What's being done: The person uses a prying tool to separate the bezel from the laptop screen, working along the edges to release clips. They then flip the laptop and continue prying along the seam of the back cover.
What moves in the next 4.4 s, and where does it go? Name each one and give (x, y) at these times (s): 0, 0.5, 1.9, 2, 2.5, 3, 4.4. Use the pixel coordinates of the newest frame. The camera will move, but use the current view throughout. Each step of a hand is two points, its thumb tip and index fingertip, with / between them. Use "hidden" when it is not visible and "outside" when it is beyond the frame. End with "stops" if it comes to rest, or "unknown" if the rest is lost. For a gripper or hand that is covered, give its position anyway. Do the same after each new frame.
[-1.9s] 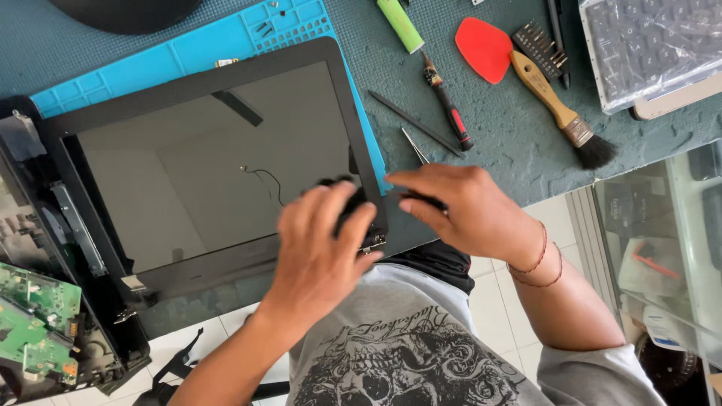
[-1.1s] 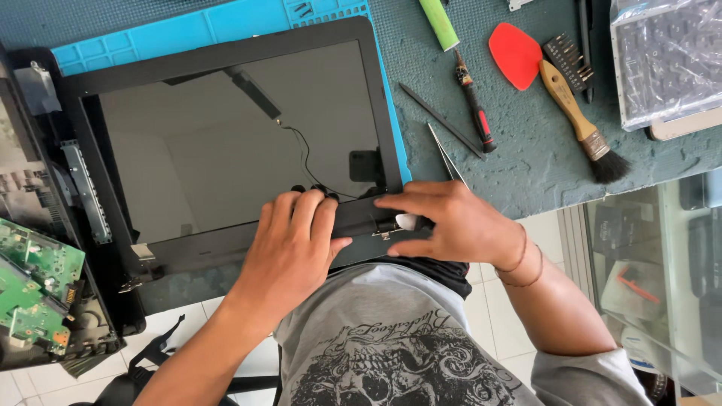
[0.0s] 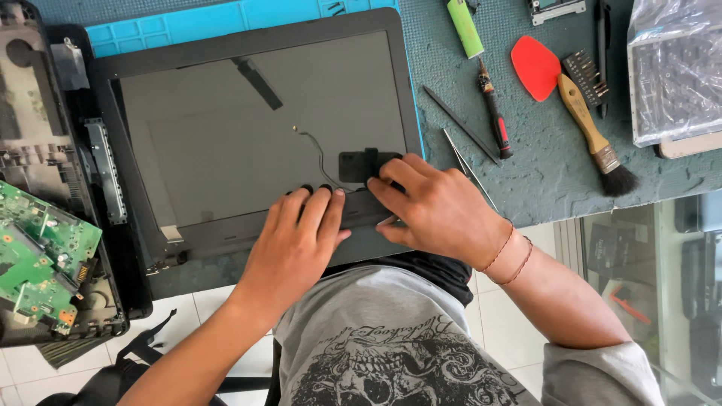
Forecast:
laptop screen assembly with black bezel: (264, 131) (260, 132) (237, 140) (242, 140) (234, 137) (226, 137) (273, 127)
black-handled prying blade: (397, 220) (380, 211) (234, 252) (232, 251) (212, 240) (203, 249) (179, 199)
left hand: (347, 228)/(339, 195) (240, 250)/(239, 210) (205, 269)/(166, 231) (209, 268)/(170, 233) (215, 269)/(178, 245) (144, 273)/(139, 223) (159, 241)/(147, 201)
right hand: (386, 223)/(378, 189) (385, 222)/(378, 187) (244, 280)/(214, 219) (249, 276)/(220, 221) (238, 256)/(229, 228) (223, 265)/(204, 233) (184, 200)/(191, 202)

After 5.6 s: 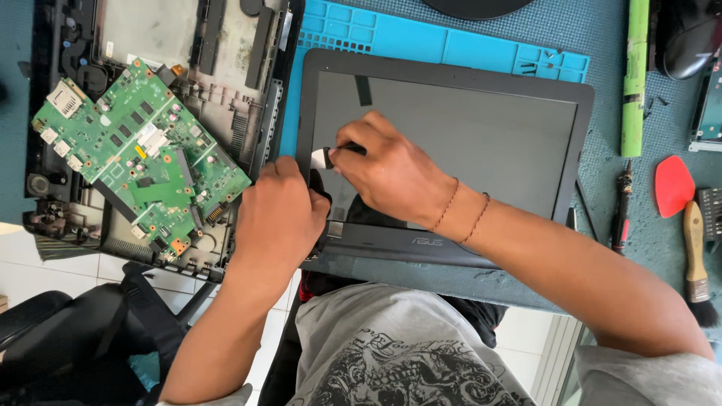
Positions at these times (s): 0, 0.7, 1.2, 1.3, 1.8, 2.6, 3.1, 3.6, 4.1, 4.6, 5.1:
black-handled prying blade: (333, 157) (342, 98) (336, 93) (345, 70) (345, 105) (334, 97) (335, 87) (354, 94) (429, 76) (402, 88) (417, 84)
left hand: (306, 195)/(289, 178) (317, 192)/(294, 177) (312, 192)/(292, 175) (313, 194)/(293, 174) (303, 187)/(288, 180) (311, 108)/(295, 90) (315, 107)/(293, 70) (312, 126)/(291, 83) (315, 170)/(300, 159) (315, 167)/(298, 153) (308, 168)/(297, 152)
right hand: (336, 161)/(341, 165) (348, 100)/(358, 109) (347, 104)/(351, 106) (350, 86)/(355, 87) (356, 106)/(347, 100) (354, 114)/(338, 87) (355, 109)/(356, 98) (368, 112)/(354, 96) (438, 91)/(438, 70) (453, 87)/(461, 83) (449, 90)/(462, 77)

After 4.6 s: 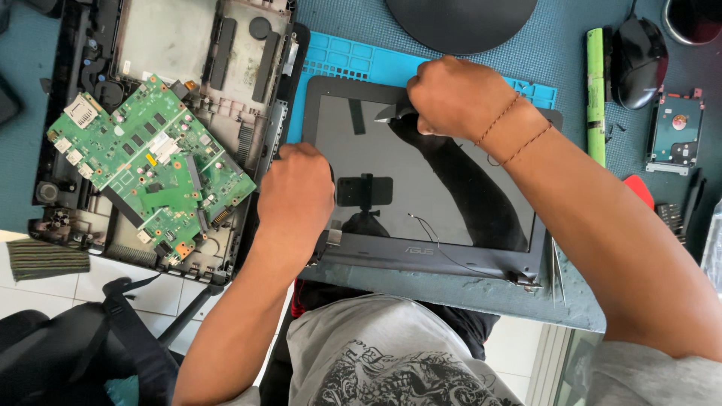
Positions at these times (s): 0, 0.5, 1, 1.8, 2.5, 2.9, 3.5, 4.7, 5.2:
laptop screen assembly with black bezel: (426, 173) (427, 174) (436, 171) (429, 174) (431, 173) (433, 175) (435, 175) (418, 192) (414, 191)
black-handled prying blade: (397, 111) (410, 107) (458, 111) (444, 117) (444, 115) (472, 105) (596, 148) (577, 145) hidden
left hand: (315, 181)/(300, 167) (309, 181)/(299, 166) (379, 117)/(394, 98) (418, 99)/(407, 107) (425, 109)/(407, 107) (415, 94)/(405, 102) (394, 95)/(430, 99) (429, 138)/(431, 109) (426, 137)/(425, 106)
right hand: (442, 111)/(449, 108) (439, 113)/(450, 103) (482, 118)/(497, 111) (478, 113)/(489, 116) (474, 113)/(482, 115) (485, 117)/(494, 97) (552, 156)/(575, 167) (566, 162)/(583, 147) (507, 114)/(510, 88)

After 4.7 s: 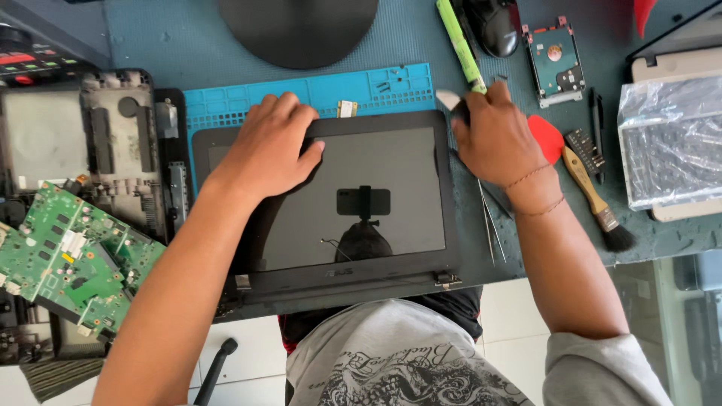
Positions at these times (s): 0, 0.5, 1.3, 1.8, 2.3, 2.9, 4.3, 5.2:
laptop screen assembly with black bezel: (331, 201) (329, 201) (326, 203) (326, 205) (328, 205) (329, 199) (314, 230) (404, 248)
small white wireless card: (347, 109) (347, 109) (340, 112) (340, 112) (345, 85) (354, 82) stops
left hand: (320, 149)/(312, 123) (320, 149)/(309, 120) (314, 151)/(304, 124) (316, 152)/(303, 130) (288, 141)/(307, 128) (372, 121)/(375, 125) (499, 183)/(518, 185) (557, 229)/(553, 236)
right hand: (458, 127)/(470, 107) (381, 103)/(374, 80) (340, 110)/(353, 104) (338, 119)/(347, 105) (345, 81)/(357, 73) (432, 162)/(447, 150) (513, 204)/(558, 181) (572, 176)/(570, 166)

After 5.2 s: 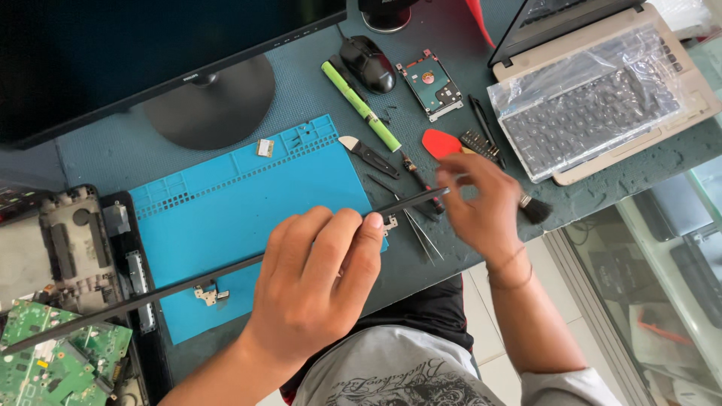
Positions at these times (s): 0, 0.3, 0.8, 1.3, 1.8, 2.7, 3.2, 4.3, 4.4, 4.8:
laptop screen assembly with black bezel: (243, 266) (236, 259) (238, 275) (227, 275) (229, 280) (211, 264) (239, 214) (271, 240) (273, 249) (274, 262)
black-handled prying blade: (368, 156) (368, 156) (365, 154) (435, 123) (444, 194) (396, 181) (462, 159) (465, 253) (451, 254) (417, 266)
left hand: (368, 220)/(368, 227) (346, 215)/(341, 227) (338, 239)/(328, 247) (330, 237)/(299, 248) (337, 245)/(308, 265) (331, 220)/(295, 237) (302, 173)/(267, 195) (182, 297)/(160, 276) (181, 275)/(148, 267) (182, 258)/(155, 250)
right hand: (445, 173)/(440, 165) (405, 190)/(411, 173) (381, 170)/(377, 155) (466, 144)/(444, 135) (396, 225)/(407, 214) (381, 198)/(398, 169) (396, 173)/(398, 158) (415, 280)/(407, 246) (405, 283)/(394, 249) (381, 303)/(374, 272)

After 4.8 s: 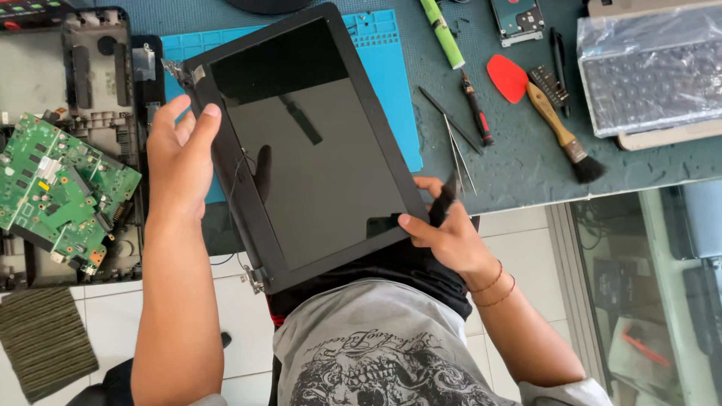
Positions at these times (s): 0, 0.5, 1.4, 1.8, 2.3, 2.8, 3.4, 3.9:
laptop screen assembly with black bezel: (305, 144) (308, 151) (294, 163) (289, 161) (286, 160) (285, 150) (280, 138) (277, 142)
black-handled prying blade: (444, 198) (406, 190) (388, 209) (386, 202) (420, 201) (416, 190) (416, 186) (413, 195)
left hand: (212, 107)/(182, 98) (249, 133)/(203, 107) (393, 252)/(387, 243) (396, 251)/(389, 241) (402, 240)/(386, 235) (412, 221)/(399, 222) (413, 211)/(394, 232) (401, 237)/(388, 215)
right hand: (403, 219)/(403, 188) (405, 201)/(412, 201) (391, 218)/(396, 204) (388, 214)/(395, 197) (423, 203)/(415, 204) (423, 192)/(409, 181) (414, 188)/(404, 178) (406, 197)/(399, 182)

